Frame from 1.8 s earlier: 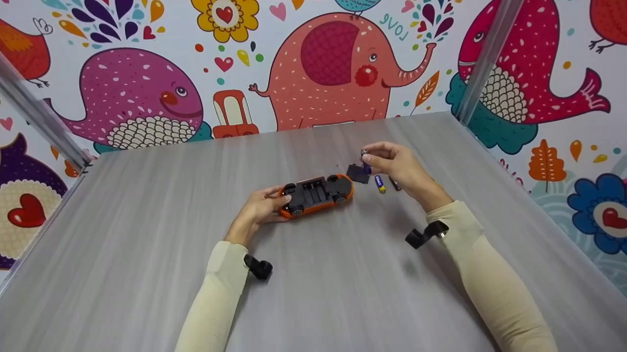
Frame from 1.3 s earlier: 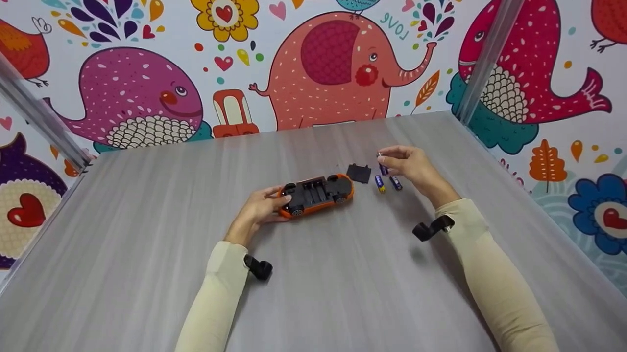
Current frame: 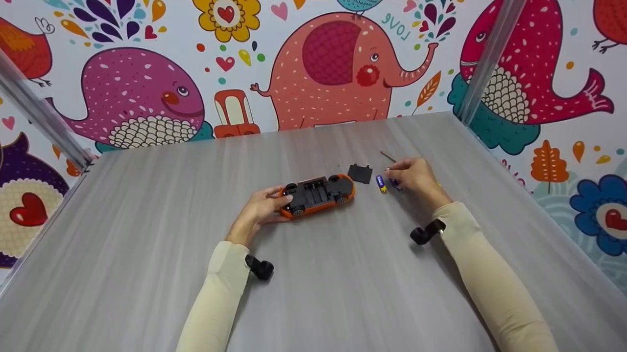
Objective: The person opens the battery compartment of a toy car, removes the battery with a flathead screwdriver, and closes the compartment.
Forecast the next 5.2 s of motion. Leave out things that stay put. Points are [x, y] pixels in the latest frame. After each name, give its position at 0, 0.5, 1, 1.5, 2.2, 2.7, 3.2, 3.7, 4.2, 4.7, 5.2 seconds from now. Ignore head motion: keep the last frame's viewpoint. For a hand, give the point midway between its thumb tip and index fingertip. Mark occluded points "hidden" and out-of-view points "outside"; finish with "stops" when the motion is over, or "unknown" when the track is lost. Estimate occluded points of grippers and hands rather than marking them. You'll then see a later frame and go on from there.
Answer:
orange toy car: [317, 196] [318, 195] [318, 195] [316, 195] [316, 195] [316, 195] [315, 194] [319, 189] [327, 182] [331, 188] [329, 196]
left hand: [288, 196] [289, 196] [289, 197] [289, 196] [289, 196] [290, 198] [289, 198] [291, 193] [300, 194] [306, 199] [316, 201]
right hand: [386, 176] [394, 173] [397, 177] [398, 177] [386, 173] [368, 178] [355, 185] [353, 183] [354, 169] [356, 170] [349, 171]

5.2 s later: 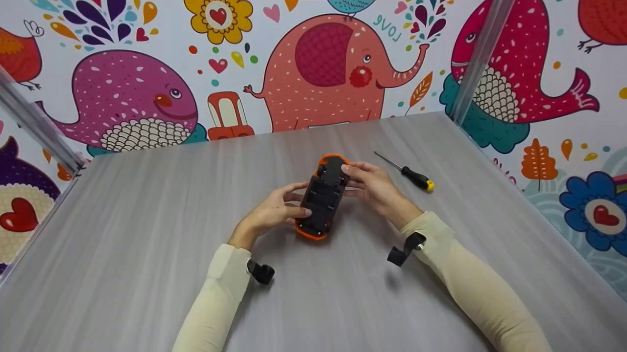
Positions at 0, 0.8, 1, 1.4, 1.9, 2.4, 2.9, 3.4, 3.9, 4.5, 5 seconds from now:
orange toy car: [323, 197] [316, 184] [315, 184] [315, 187] [310, 186] [305, 191] [303, 190] [302, 187] [302, 191] [302, 194] [303, 196]
left hand: [310, 202] [305, 192] [304, 190] [304, 192] [298, 190] [294, 195] [293, 195] [291, 193] [292, 198] stops
right hand: [343, 171] [333, 172] [332, 173] [330, 175] [332, 178] [335, 167] [338, 155] [353, 156] [357, 161] [358, 171] [359, 178]

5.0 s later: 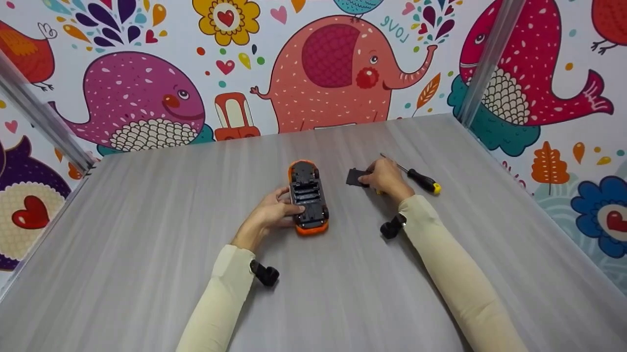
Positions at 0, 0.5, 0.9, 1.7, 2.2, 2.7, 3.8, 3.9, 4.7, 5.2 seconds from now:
black battery cover: [358, 177] [356, 177] [355, 168] [332, 166] [325, 171] [317, 175] [308, 193] stops
right hand: [364, 179] [362, 176] [360, 162] [338, 160] [332, 165] [325, 170] [314, 185] stops

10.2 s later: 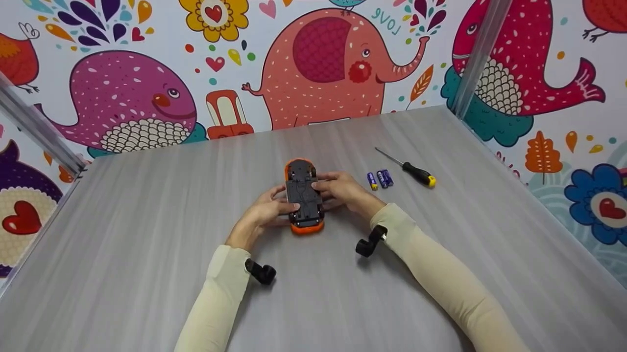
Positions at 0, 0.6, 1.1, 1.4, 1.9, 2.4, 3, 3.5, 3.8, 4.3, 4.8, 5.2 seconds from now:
orange toy car: [304, 197] [300, 187] [298, 183] [297, 180] [295, 177] [297, 179] [301, 180] stops
black battery cover: [304, 194] [299, 183] [298, 179] [297, 176] [297, 176] [302, 176] hidden hidden hidden hidden hidden hidden
left hand: [293, 200] [287, 188] [280, 178] [280, 176] [283, 181] [287, 182] stops
right hand: [313, 185] [312, 179] [312, 176] [312, 174] [307, 174] [300, 176] [301, 180] [301, 179] [302, 178] [306, 172] [309, 176] [311, 175]

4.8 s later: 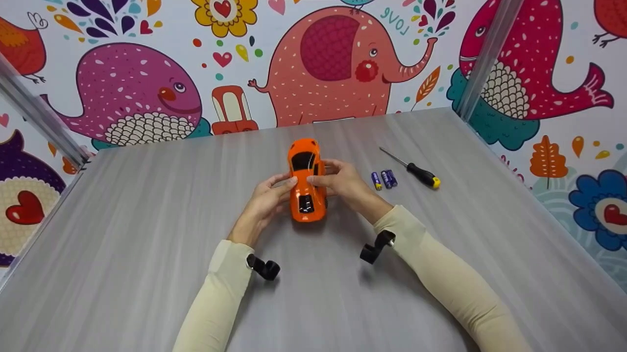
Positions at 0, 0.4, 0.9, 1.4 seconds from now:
right hand: [313, 174] [315, 173] [315, 178] [313, 186]

